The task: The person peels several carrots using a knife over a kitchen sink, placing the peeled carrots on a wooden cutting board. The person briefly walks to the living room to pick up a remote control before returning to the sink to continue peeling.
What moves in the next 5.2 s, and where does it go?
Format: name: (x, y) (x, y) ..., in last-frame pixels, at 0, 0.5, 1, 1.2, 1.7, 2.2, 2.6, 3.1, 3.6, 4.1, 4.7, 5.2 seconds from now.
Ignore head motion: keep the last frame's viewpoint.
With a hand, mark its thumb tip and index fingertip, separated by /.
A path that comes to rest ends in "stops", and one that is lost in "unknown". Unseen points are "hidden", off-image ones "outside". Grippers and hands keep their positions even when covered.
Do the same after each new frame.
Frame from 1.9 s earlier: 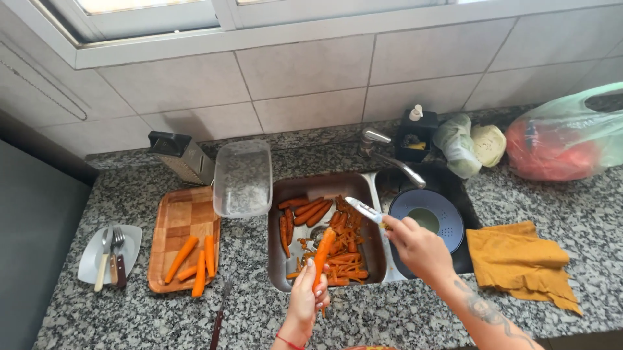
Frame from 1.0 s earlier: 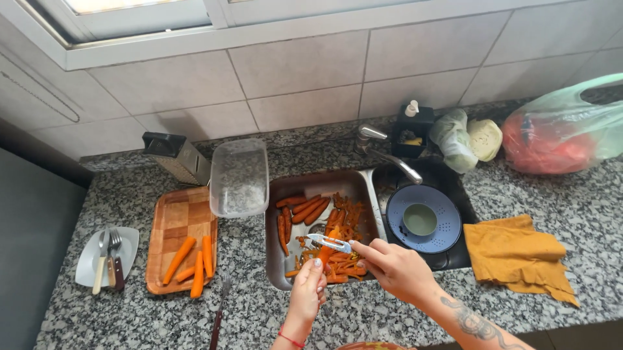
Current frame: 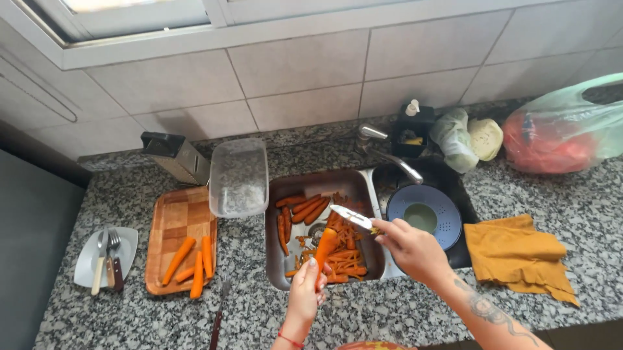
black-handled peeling knife: (358, 220) (367, 206) (365, 212) (346, 234) (364, 216) (340, 250) (372, 208) (365, 214) (360, 223) (348, 215) (364, 212) (376, 210)
peeled carrot: (323, 254) (324, 256) (327, 255) (327, 257) (327, 256) (321, 257) (325, 256) (330, 260) (333, 259) (323, 245) (337, 227) (341, 233)
left hand: (313, 259)/(329, 272) (312, 259)/(327, 276) (314, 261)/(331, 276) (315, 261)/(328, 278) (314, 260)/(328, 279) (311, 258)/(328, 275) (313, 260)/(332, 279) (319, 261)/(335, 282) (322, 262)/(332, 283) (317, 252)/(330, 258) (316, 237)/(327, 237) (338, 237)/(337, 223)
right hand: (381, 239)/(373, 220) (388, 228)/(384, 211) (385, 232)/(380, 216) (369, 250)/(361, 237) (385, 232)/(377, 220) (364, 264)/(352, 246) (390, 227)/(386, 212) (384, 232)/(379, 217) (384, 239)/(374, 227) (366, 219)/(361, 211) (340, 213)/(340, 217) (355, 232)/(354, 228)

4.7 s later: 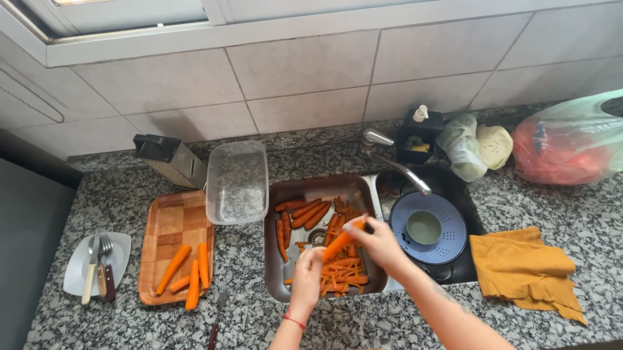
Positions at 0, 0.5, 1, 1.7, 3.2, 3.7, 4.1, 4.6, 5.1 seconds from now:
black-handled peeling knife: (369, 227) (382, 225) (346, 244) (358, 262) outside outside hidden hidden hidden
peeled carrot: (340, 241) (344, 248) (264, 250) (196, 270) hidden hidden hidden hidden hidden
left hand: (317, 252)/(329, 249) (342, 254)/(341, 238) (267, 254)/(265, 242) (201, 281)/(200, 257) outside unknown
right hand: (344, 227)/(344, 231) (359, 247)/(358, 243) (360, 266)/(360, 254) (368, 283)/(370, 271) outside outside outside unknown

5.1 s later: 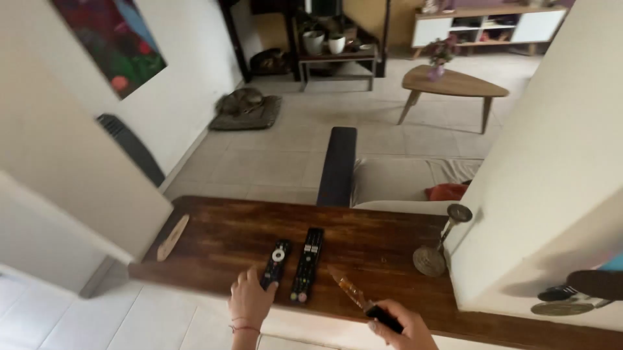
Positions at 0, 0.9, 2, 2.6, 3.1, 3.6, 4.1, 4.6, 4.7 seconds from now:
black-handled peeling knife: (360, 299) outside outside outside outside outside outside outside outside
black remote with white ring button: (275, 263) (257, 231) (280, 263) (290, 243) (300, 252) (297, 253) (294, 255) stops
left hand: (275, 284)/(253, 268) (243, 229)/(249, 242) (266, 260)/(285, 267) (276, 243)/(291, 247) (284, 253)/(302, 258) (282, 255)/(299, 261) (276, 256)/(295, 260) stops
right hand: (369, 315)/(366, 312) outside outside outside outside outside outside stops

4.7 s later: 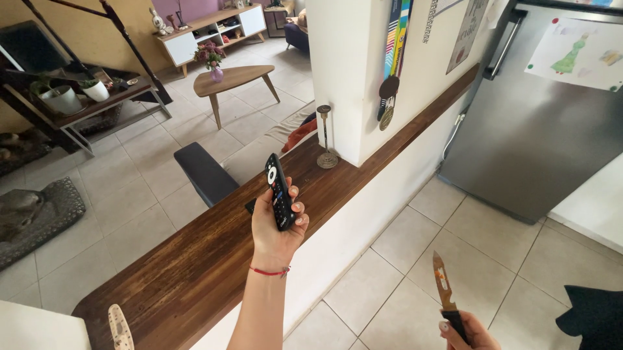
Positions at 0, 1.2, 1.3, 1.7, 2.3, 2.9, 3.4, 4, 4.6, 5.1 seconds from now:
black-handled peeling knife: (445, 293) (438, 292) (437, 291) (427, 290) (435, 294) (430, 292) (409, 279) (464, 251) outside outside
black remote with white ring button: (278, 192) (274, 202) (272, 203) (264, 209) (247, 232) (223, 250) (224, 249) (230, 232) hidden hidden
left hand: (274, 191)/(288, 181) (271, 205)/(287, 189) (270, 207)/(286, 191) (261, 214)/(280, 195) (243, 236)/(254, 234) (235, 259)/(215, 256) (237, 258)/(216, 253) (364, 237)/(368, 231) (496, 213)/(501, 213) outside
right hand: (438, 321)/(441, 314) (434, 321)/(434, 314) (433, 319)/(434, 314) (424, 321)/(425, 312) (430, 324)/(432, 316) (429, 322)/(429, 317) (409, 308)/(410, 303) (453, 274)/(456, 269) outside outside

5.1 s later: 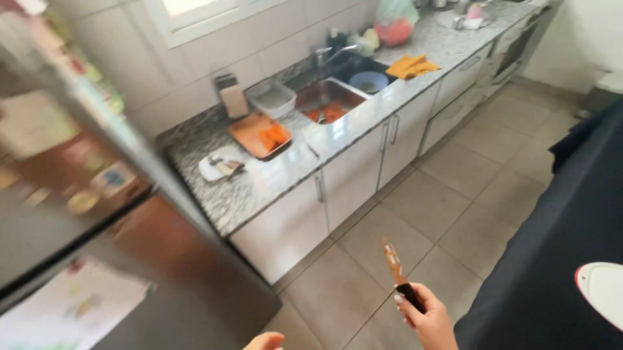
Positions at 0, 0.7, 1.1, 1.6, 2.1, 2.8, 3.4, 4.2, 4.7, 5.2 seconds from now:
black-handled peeling knife: (397, 272) (401, 122) (394, 98) (366, 78) (339, 58) (349, 70) (346, 64) (343, 57) (348, 62) (345, 63)
unpeeled carrot: hidden (317, 117) (317, 117) (320, 125) (343, 69) (341, 79) (346, 76) (343, 71) (335, 76) (342, 61)
left hand: (290, 335)/(293, 323) (357, 143)/(358, 145) (319, 105)/(319, 108) (320, 127)/(316, 128) (343, 73)/(339, 68) (344, 85)/(338, 81) (344, 75)/(347, 76) (343, 69)/(346, 69) (345, 74)/(336, 77) (347, 57)/(343, 64)
right hand: (398, 298)/(397, 291) (403, 132)/(403, 131) (399, 106)/(399, 104) unknown

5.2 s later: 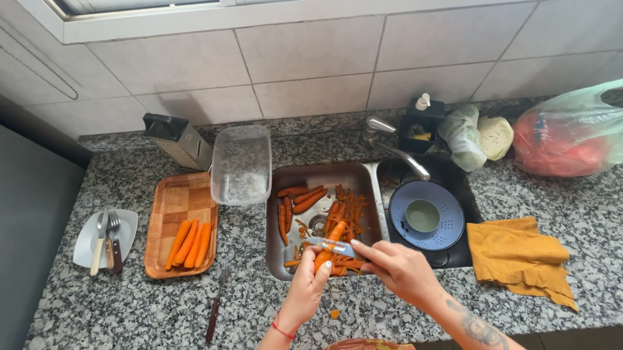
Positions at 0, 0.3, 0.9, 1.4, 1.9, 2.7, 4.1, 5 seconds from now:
black-handled peeling knife: (337, 247) (366, 213) (351, 230) (354, 227) (372, 207) (335, 252) (349, 228) (365, 212)
left hand: (330, 261)/(333, 245) (320, 258)/(330, 255) (328, 261)/(322, 251) (323, 256)/(327, 258) (316, 254)/(327, 250) (324, 259)/(327, 246) (313, 257)/(326, 257) (317, 259)/(329, 262)
right hand: (366, 263)/(356, 239) (385, 239)/(379, 216) (377, 252)/(369, 233) (379, 252)/(371, 232) (392, 235)/(386, 218) (365, 270)/(354, 248) (376, 250)/(364, 231) (389, 238)/(380, 220)

